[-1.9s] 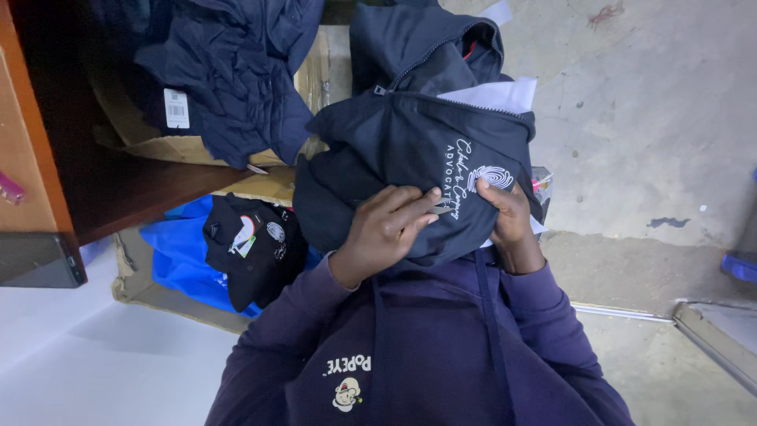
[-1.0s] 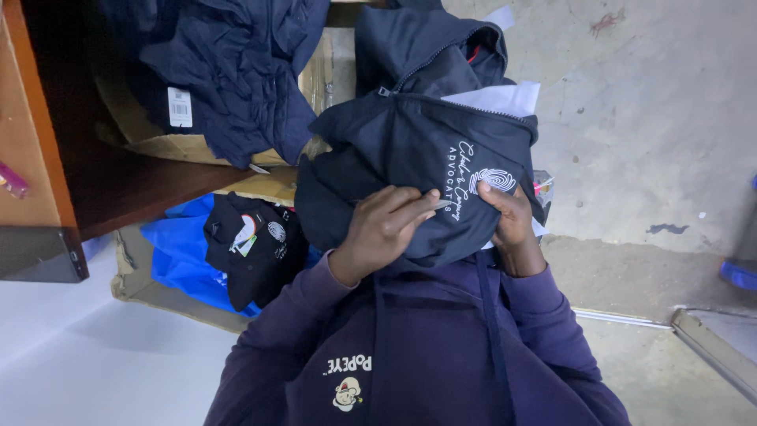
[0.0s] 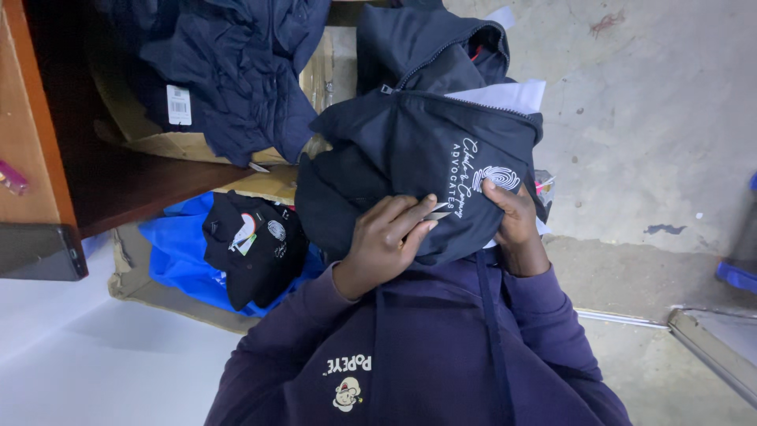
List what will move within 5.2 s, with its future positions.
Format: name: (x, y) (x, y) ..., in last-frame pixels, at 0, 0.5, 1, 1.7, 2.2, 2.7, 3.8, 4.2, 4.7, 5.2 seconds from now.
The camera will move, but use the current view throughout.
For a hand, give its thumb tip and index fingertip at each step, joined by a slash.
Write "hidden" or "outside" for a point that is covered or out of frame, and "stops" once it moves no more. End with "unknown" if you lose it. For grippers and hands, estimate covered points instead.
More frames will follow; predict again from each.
pink thread snips: (433, 213) (438, 212) (440, 206) (441, 196) (440, 196) (442, 195) (442, 194) (446, 188) stops
left hand: (437, 229)/(439, 209) (442, 227)/(445, 207) (439, 220)/(442, 203) (447, 206)/(448, 184) (442, 208)/(446, 190) (443, 209)/(447, 190) (437, 195)/(446, 185) (450, 205)/(452, 182) stops
right hand: (490, 184)/(483, 180) (490, 185)/(483, 179) (489, 179)/(478, 177) (467, 201)/(477, 188) (486, 191)/(487, 180) (479, 196)/(484, 178) (474, 198)/(482, 182) (477, 201)/(485, 182) stops

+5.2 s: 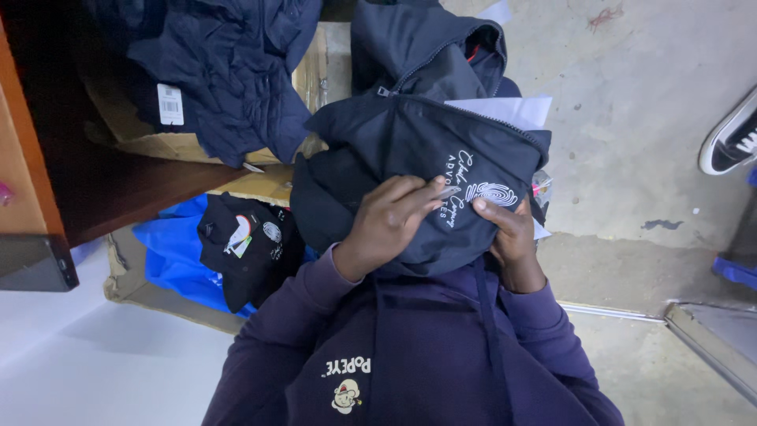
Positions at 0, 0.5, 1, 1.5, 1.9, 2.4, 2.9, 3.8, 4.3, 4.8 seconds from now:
dark zip hoodie with white logo: (421, 149) (423, 149) (419, 148) (422, 143) (421, 144) (422, 144) (422, 141) (425, 143) (426, 144) (433, 138)
pink thread snips: (445, 193) (447, 187) (450, 196) (439, 174) (445, 176) (442, 169) (440, 172) (444, 167) hidden hidden
left hand: (444, 209)/(448, 193) (447, 205)/(451, 191) (450, 210)/(452, 193) (440, 187)/(446, 168) (447, 190)/(453, 172) (441, 183)/(445, 173) (443, 185)/(446, 169) (442, 177)/(449, 170) (419, 334)/(445, 354) (387, 116)/(393, 91)
right hand: (478, 207)/(483, 185) (476, 207)/(484, 182) (482, 169)/(493, 143) (479, 183)/(483, 152) (478, 185)/(480, 156) (482, 182)/(483, 154) (480, 184)/(483, 151) (479, 187)/(483, 154) (469, 217)/(465, 189) (470, 227)/(472, 186)

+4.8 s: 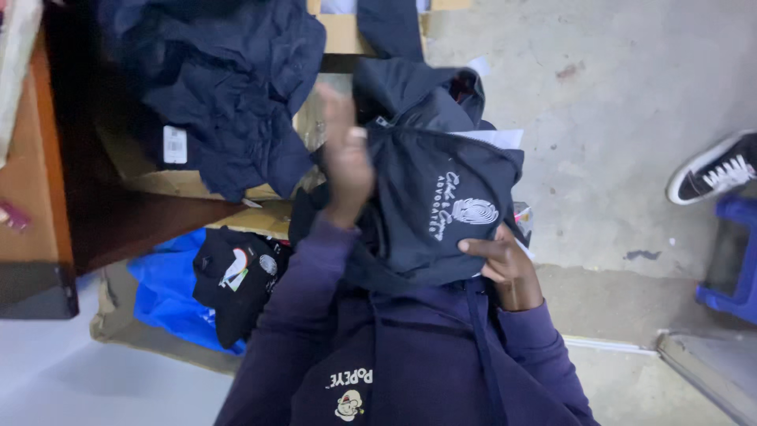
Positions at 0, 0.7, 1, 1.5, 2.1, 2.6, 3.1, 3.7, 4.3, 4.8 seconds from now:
dark zip hoodie with white logo: (420, 172) (418, 175) (421, 171) (407, 179) (418, 171) (416, 168) (422, 167) (409, 178) (403, 183) (401, 182)
left hand: (379, 151)/(384, 130) (417, 261)/(429, 280) (407, 200)/(424, 169) (328, 237)/(332, 223) (437, 127)/(423, 115) (483, 220)/(477, 218) (436, 174)/(435, 160) (303, 238)/(313, 219) (371, 176)/(380, 156) (367, 177)/(375, 155)
right hand: (457, 251)/(457, 214) (469, 239)/(463, 210) (472, 237)/(467, 207) (461, 223)/(463, 193) (437, 231)/(440, 211) (455, 227)/(455, 224) (448, 217)/(450, 200) (449, 217)/(452, 190) (426, 216)/(420, 206) (428, 208)/(422, 201)

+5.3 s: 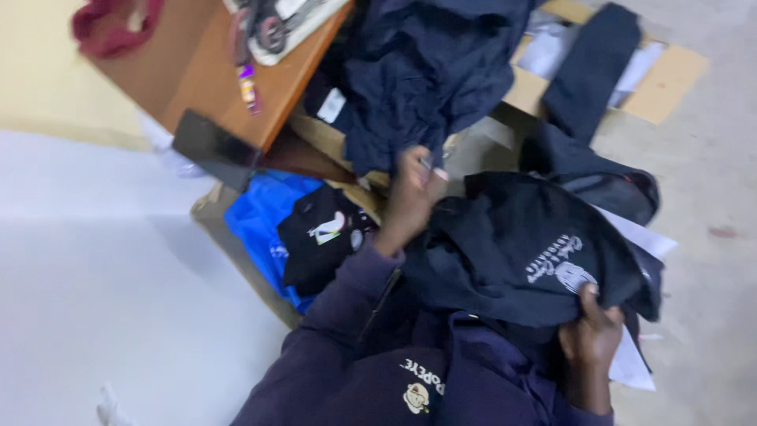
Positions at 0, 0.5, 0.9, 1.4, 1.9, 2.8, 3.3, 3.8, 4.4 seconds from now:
dark zip hoodie with white logo: (532, 237) (527, 234) (540, 244) (539, 236) (540, 231) (550, 227) (548, 225) (547, 227) (569, 244)
pink thread snips: (426, 166) (327, 133) (237, 103) stops
purple lighter: (248, 89) (248, 89) (287, 85) (511, 257) (512, 273) (545, 248) hidden hidden (578, 187)
left hand: (436, 182)/(428, 165) (259, 82)/(243, 81) (284, 108)/(277, 94) (513, 272)/(521, 268) (517, 263)/(508, 293) (552, 237)/(527, 266) (549, 245)/(518, 266) (542, 259)/(514, 279) (599, 217)/(596, 219)
right hand: (586, 293)/(580, 296) (577, 289)/(594, 270) (584, 307)/(602, 282) (591, 308)/(610, 286) (581, 308)/(608, 283) (565, 327)/(569, 324) (567, 322)/(572, 319) (585, 305)/(602, 284) (590, 313)/(599, 298)

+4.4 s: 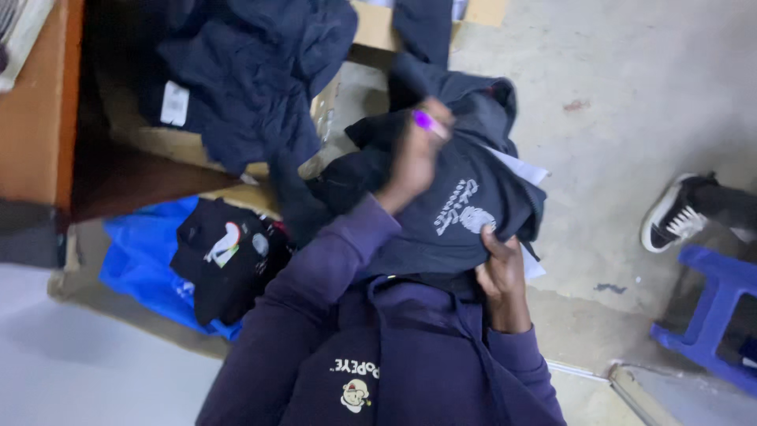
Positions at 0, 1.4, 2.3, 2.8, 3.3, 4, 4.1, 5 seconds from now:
dark zip hoodie with white logo: (444, 178) (430, 192) (428, 201) (551, 219) stops
purple lighter: (427, 123) (406, 194) (320, 103) (445, 284) (405, 185) (443, 180) (448, 189) (285, 192)
navy jacket with white logo: (263, 53) (263, 53) (271, 22) (397, 145) (417, 186) (425, 169) (430, 164) (407, 183)
left hand: (455, 145)/(455, 146) (410, 205)/(424, 191) (318, 96)/(311, 77) (452, 279)/(447, 275) (443, 219)/(426, 194) (469, 189)/(457, 182) (474, 196)/(462, 192) (301, 204)/(276, 171)
right hand: (483, 231)/(487, 213) (529, 202)/(517, 198) (456, 180)/(432, 178) (492, 212)/(497, 196) (512, 268)/(501, 238) (564, 247)/(600, 241) (500, 254)/(555, 196) (475, 228)/(484, 204)

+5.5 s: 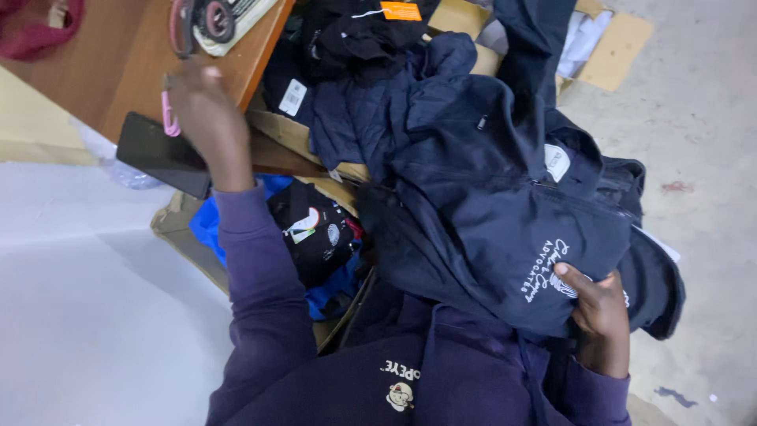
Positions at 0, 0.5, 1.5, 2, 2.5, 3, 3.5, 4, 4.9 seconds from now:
pink thread snips: (169, 109) (276, 149) (517, 239) (540, 245) (536, 242) (536, 244) (538, 244) (540, 245) (529, 253)
purple lighter: (319, 140) (224, 97) stops
navy jacket with white logo: (503, 201) (504, 199) (520, 189) (521, 190) (520, 189) (520, 188) (524, 189) (528, 189) (533, 188)
right hand: (559, 274)/(568, 246) (552, 287)/(563, 248) (568, 278)/(583, 249) (560, 277)/(582, 247) (560, 277)/(581, 246) (556, 278)/(577, 250) stops

